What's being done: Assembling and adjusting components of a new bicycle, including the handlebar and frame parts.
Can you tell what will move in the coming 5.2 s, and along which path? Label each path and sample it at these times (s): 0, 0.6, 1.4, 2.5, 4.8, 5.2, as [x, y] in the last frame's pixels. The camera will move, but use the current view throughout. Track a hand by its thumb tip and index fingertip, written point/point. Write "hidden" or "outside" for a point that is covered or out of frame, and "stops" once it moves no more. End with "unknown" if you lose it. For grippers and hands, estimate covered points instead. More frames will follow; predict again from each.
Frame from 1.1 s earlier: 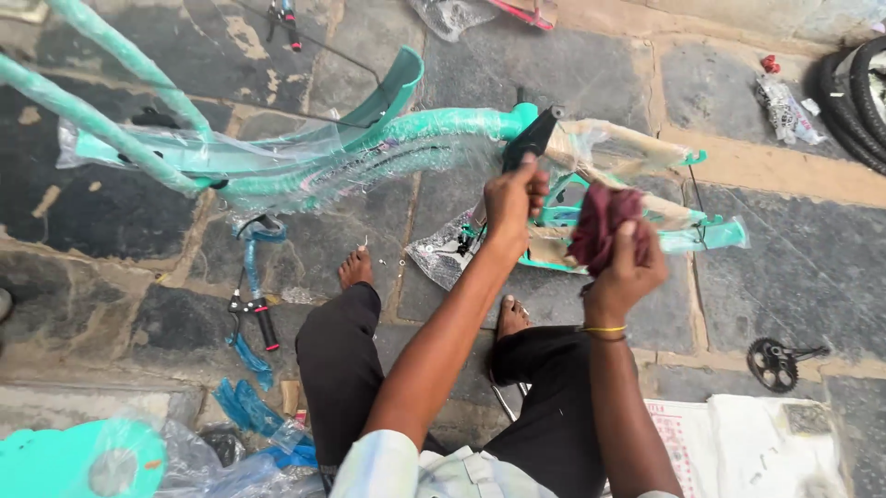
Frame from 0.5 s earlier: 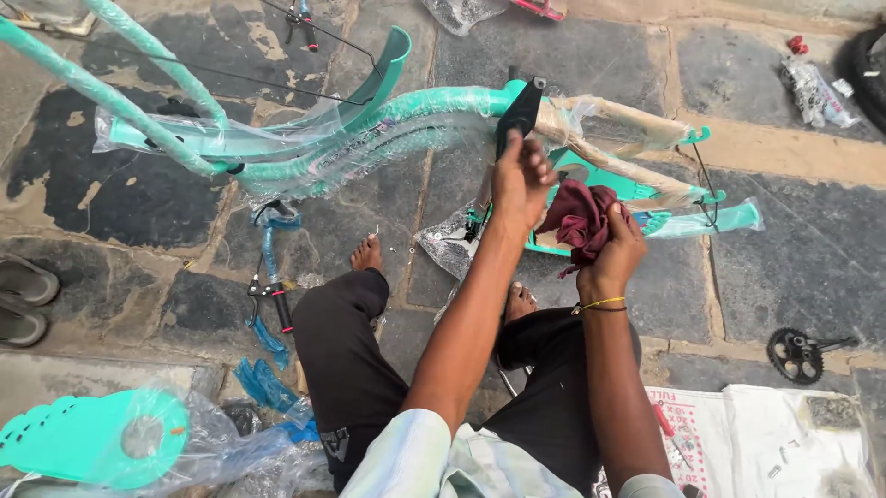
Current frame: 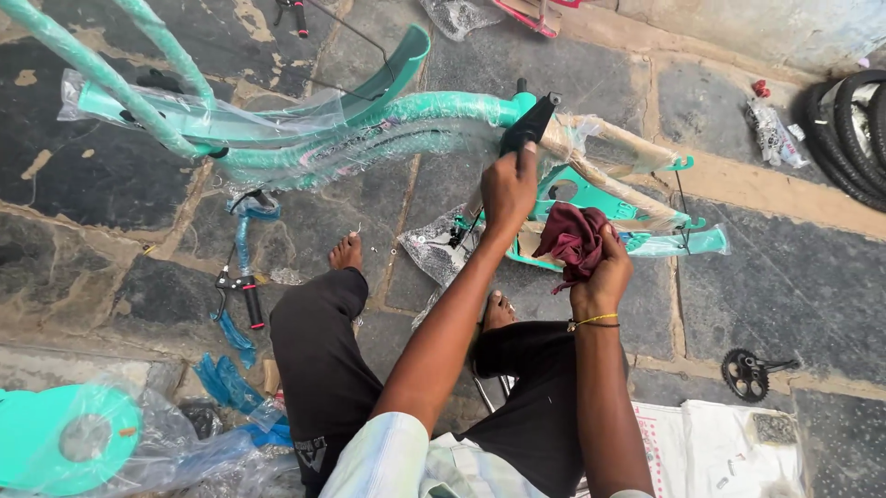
maroon cloth rag: [572, 241] [494, 203] hidden hidden [353, 204] [353, 204]
black crank arm: [529, 126] [504, 120] hidden hidden hidden hidden
silver adjustable pliers: hidden hidden [539, 393] [539, 393] [541, 229] [460, 66]
dark hook spanner: hidden hidden hidden [565, 370] hidden outside
left hand: [533, 142]/[530, 168] [493, 210]/[508, 200] [287, 376]/[292, 380] [542, 302]/[549, 279] outside outside
right hand: [610, 223]/[602, 215] [503, 234]/[507, 208] [575, 429]/[575, 430] [573, 377]/[569, 386] [690, 101]/[687, 111] outside

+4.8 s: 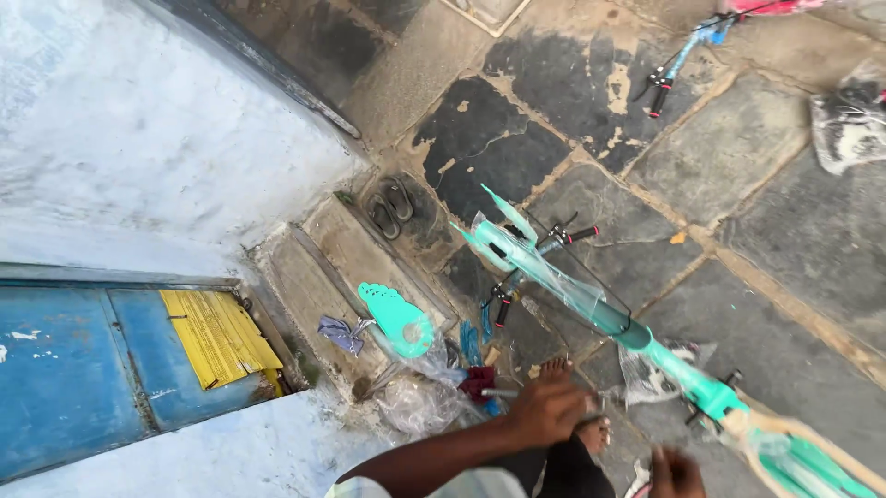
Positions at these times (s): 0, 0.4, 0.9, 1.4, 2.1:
silver adjustable pliers: [554, 401] [578, 296] [603, 300] [603, 296] [616, 354]
dark hook spanner: hidden [618, 334] [639, 307] [734, 308] [616, 399]
left hand: [578, 400]/[587, 390] [556, 308]/[570, 289] [593, 295]/[613, 278] [649, 317]/[656, 297] [599, 374]/[601, 361]
right hand: [654, 444]/[655, 446] [616, 347]/[628, 343] [621, 326]/[628, 320] [693, 335]/[727, 306] [608, 431]/[605, 428]

